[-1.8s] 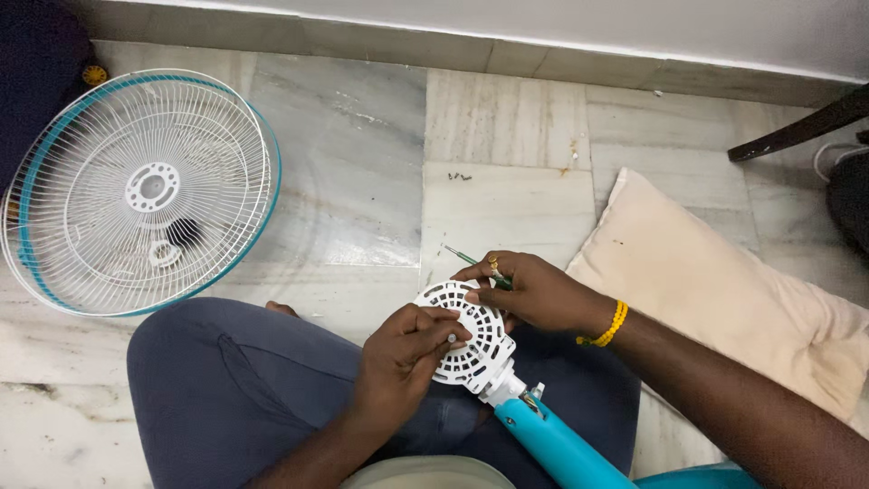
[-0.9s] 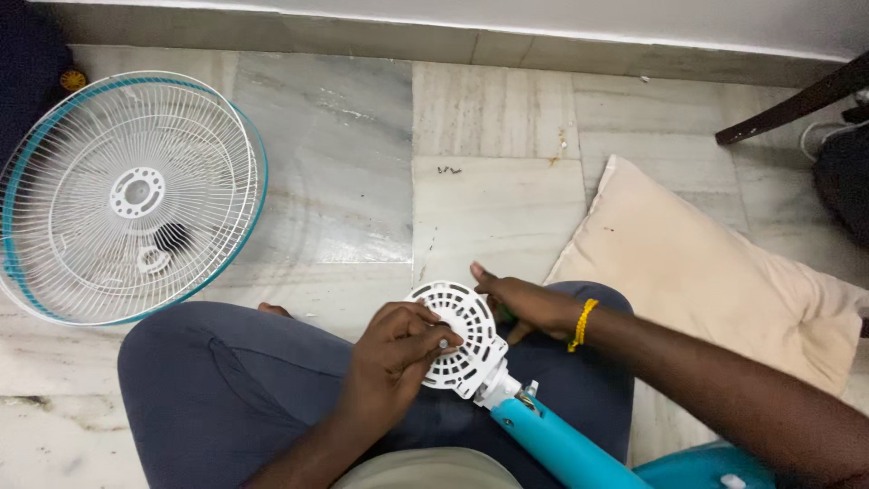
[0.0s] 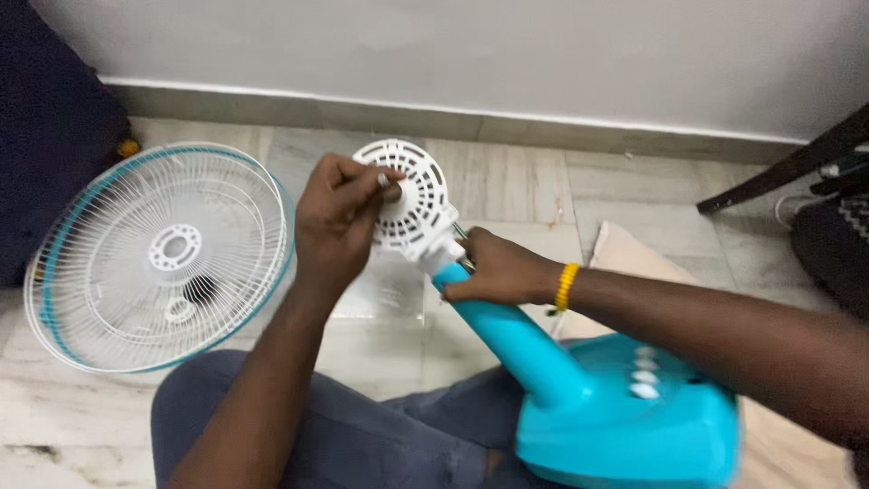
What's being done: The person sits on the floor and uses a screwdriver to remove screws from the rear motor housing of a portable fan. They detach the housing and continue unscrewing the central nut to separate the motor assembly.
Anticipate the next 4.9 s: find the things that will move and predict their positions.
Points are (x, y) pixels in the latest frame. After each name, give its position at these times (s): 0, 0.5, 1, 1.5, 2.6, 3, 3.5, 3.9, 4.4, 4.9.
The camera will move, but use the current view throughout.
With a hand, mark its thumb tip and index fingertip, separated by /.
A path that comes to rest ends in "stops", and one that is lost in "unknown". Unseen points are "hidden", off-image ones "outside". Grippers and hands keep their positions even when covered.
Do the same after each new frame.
teal table fan body with white motor housing: (468, 296) (429, 287) (434, 310) (431, 308) (533, 380) (523, 364) (528, 353) (523, 342) (523, 353) (516, 347)
green-handled screwdriver: (462, 235) (455, 243) (448, 250) (450, 251) (535, 314) (522, 299) (551, 224) (520, 218) (508, 211) (484, 214)
left hand: (387, 190)/(392, 178) (395, 188)/(362, 119) (385, 214)/(380, 158) (400, 222)/(394, 172) (452, 282)/(475, 236) (444, 255)/(476, 246) (449, 227)/(474, 225) (449, 206)/(471, 196) (454, 217)/(455, 188) (436, 209)/(464, 212)
right hand: (446, 296)/(468, 258) (416, 282)/(422, 252) (422, 307)/(427, 266) (416, 301)/(425, 270) (531, 394)/(531, 356) (508, 358)/(522, 329) (509, 282)/(534, 234) (485, 254)/(485, 216) (482, 263)/(476, 221) (478, 244)/(482, 241)

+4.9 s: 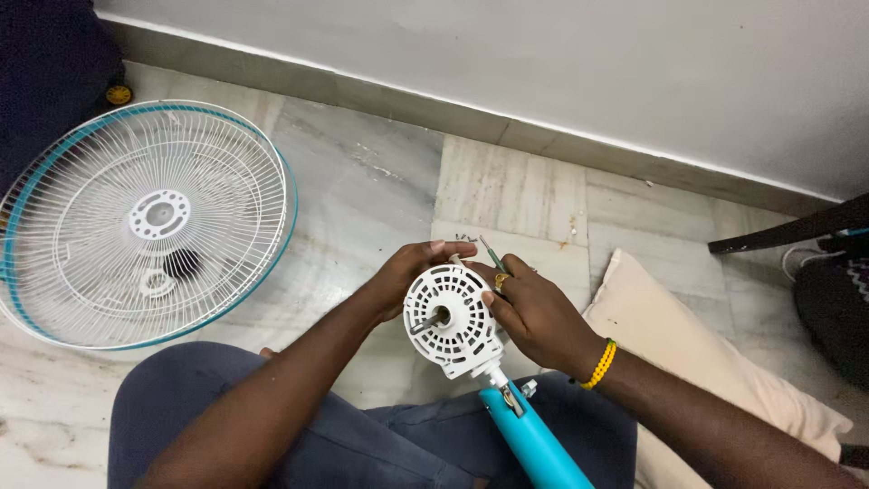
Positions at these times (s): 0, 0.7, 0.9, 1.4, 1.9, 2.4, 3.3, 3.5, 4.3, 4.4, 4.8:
teal table fan body with white motor housing: (508, 410) (515, 408) (508, 401) (502, 405) (520, 402) (521, 406) (528, 411) (527, 411) (525, 419) (526, 419) (523, 413)
green-handled screwdriver: (496, 261) (525, 196) (502, 203) (495, 207) (526, 229) (506, 276) (546, 284) (555, 285) (557, 276) (552, 277) (539, 269)
small metal screw: (481, 238) (481, 238) (481, 238) (483, 228) (504, 227) (466, 296) (512, 303) (513, 305) (486, 294) (480, 297) (472, 295)
left hand: (443, 244)/(471, 250) (468, 282)/(483, 273) (462, 280)/(470, 271) (462, 285)/(470, 276) (468, 278)/(478, 260) (454, 270)/(470, 236) (450, 275)/(483, 249) (458, 291)/(486, 249) (458, 259)/(473, 233) (460, 260)/(475, 241) (457, 263)/(478, 250)
right hand: (485, 294)/(488, 288) (518, 222)/(513, 220) (498, 228)/(495, 222) (484, 232)/(485, 230) (501, 239)/(503, 240) (488, 322)/(480, 308) (527, 329)/(529, 320) (536, 332)/(537, 322) (524, 320)/(521, 312) (518, 322)/(514, 315) (509, 313)/(505, 306)

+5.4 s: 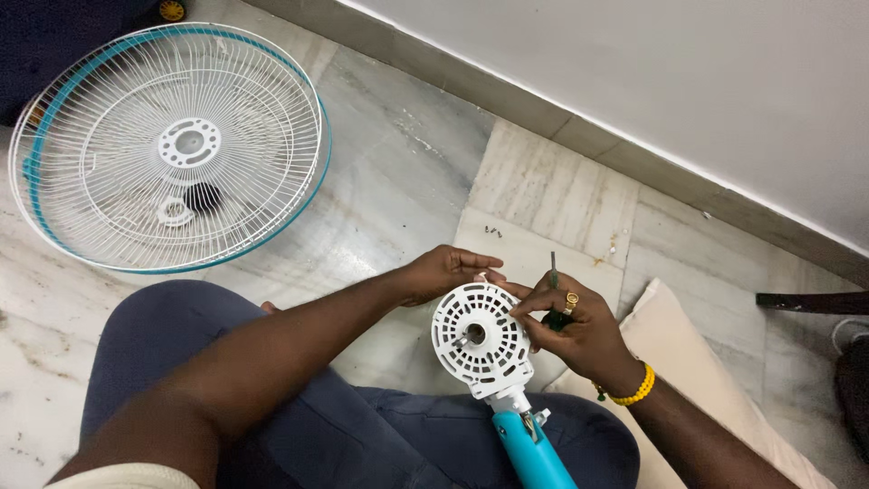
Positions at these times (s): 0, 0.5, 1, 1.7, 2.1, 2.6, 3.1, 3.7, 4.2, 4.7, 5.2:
teal table fan body with white motor housing: (519, 433) (507, 437) (508, 435) (513, 425) (514, 415) (510, 414) (503, 418) (499, 421) (502, 420) (498, 421) (495, 422)
green-handled screwdriver: (553, 288) (528, 301) (538, 302) (559, 290) (542, 284) (530, 286) (517, 276) (524, 277) (521, 291) (516, 305) (512, 321)
small metal screw: (508, 314) (490, 327) (498, 321) hidden hidden hidden hidden hidden hidden hidden hidden
left hand: (486, 276)/(500, 262) (463, 317)/(475, 304) (479, 280)/(490, 286) (495, 330)/(493, 295) (493, 315)/(490, 302) (483, 316)/(483, 299) (476, 318)/(477, 305) (479, 307)/(479, 290) (473, 303)/(484, 290) (474, 306)/(481, 302) (471, 310)/(477, 306)
right hand: (524, 325)/(517, 313) (504, 333)/(496, 323) (514, 330)/(507, 318) (533, 309)/(526, 296) (525, 302)/(518, 290) (520, 311)/(509, 298) (509, 304)/(495, 294) (524, 296)/(506, 287) (501, 361)/(495, 342) (506, 327)/(493, 314) (502, 343)/(492, 335)

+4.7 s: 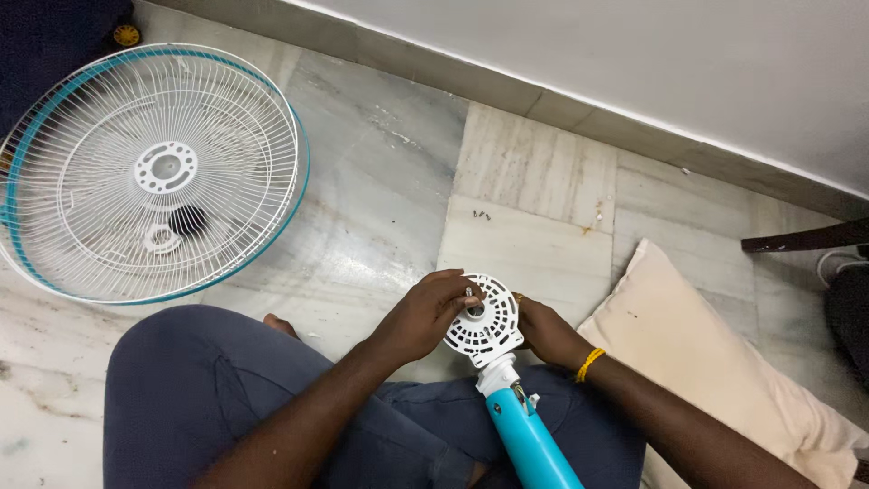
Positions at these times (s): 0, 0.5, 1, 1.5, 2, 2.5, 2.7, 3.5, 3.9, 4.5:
teal table fan body with white motor housing: (509, 410) (507, 411) (507, 413) (506, 417) (505, 418) (504, 420) (507, 420) stops
green-handled screwdriver: (515, 292) (512, 308) (517, 312) (511, 309) (520, 309) (512, 313) (508, 306) (511, 307) stops
left hand: (472, 300)/(479, 294) (469, 303)/(476, 298) (469, 303)/(475, 300) (472, 308)/(475, 300) (460, 321)/(472, 305) (461, 316)/(472, 312) (467, 313)/(481, 309) stops
right hand: (507, 314)/(493, 303) (504, 332)/(494, 325) (513, 339)/(498, 326) (504, 337)/(490, 323) (496, 337)/(499, 324) (493, 352)/(494, 329) (495, 350)/(498, 330) (498, 359)/(503, 331) (503, 363)/(496, 329) (500, 355)/(499, 324)

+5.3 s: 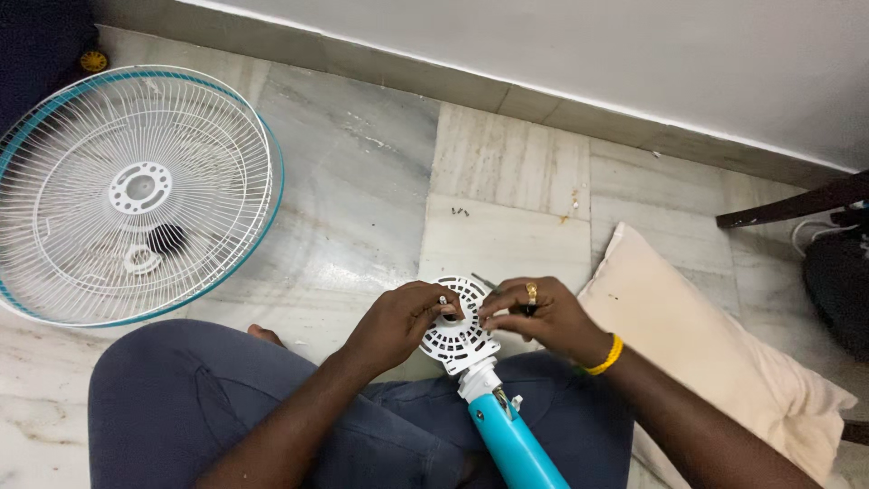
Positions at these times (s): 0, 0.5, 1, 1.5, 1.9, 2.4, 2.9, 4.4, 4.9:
green-handled screwdriver: (497, 289) (479, 313) (478, 315) (476, 327) (473, 321) (471, 321) (471, 321) (507, 317) (503, 296)
right hand: (492, 323)/(482, 317) (482, 341)/(472, 334) (479, 346)/(470, 335) (486, 353)/(467, 338) (475, 351)/(478, 338) (488, 354)/(466, 335) (487, 346)/(464, 338) (516, 325)/(479, 307) (484, 303)/(468, 284)

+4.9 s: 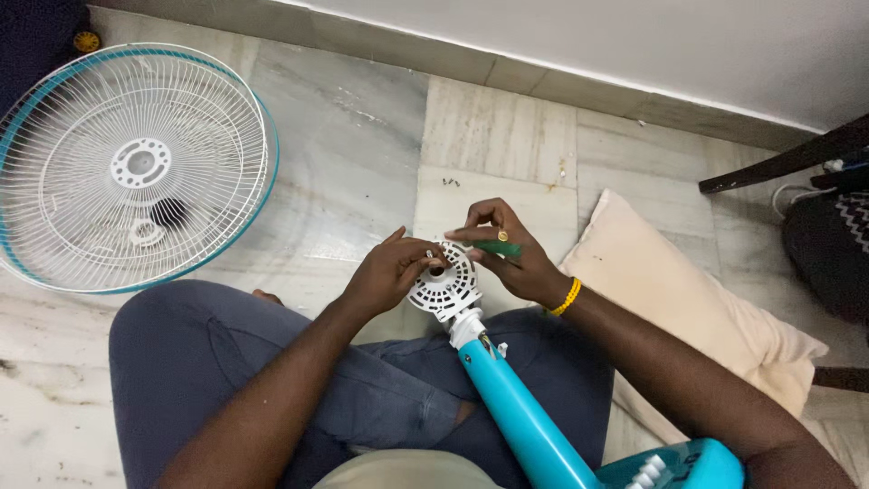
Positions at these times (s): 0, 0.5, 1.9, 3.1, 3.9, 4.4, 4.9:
green-handled screwdriver: (489, 246) (481, 219) (458, 252) (455, 252) (453, 270) stops
right hand: (472, 253)/(457, 236) (475, 234)/(479, 193) (462, 272)/(439, 229) (459, 272)/(435, 232) (459, 278)/(430, 260) stops

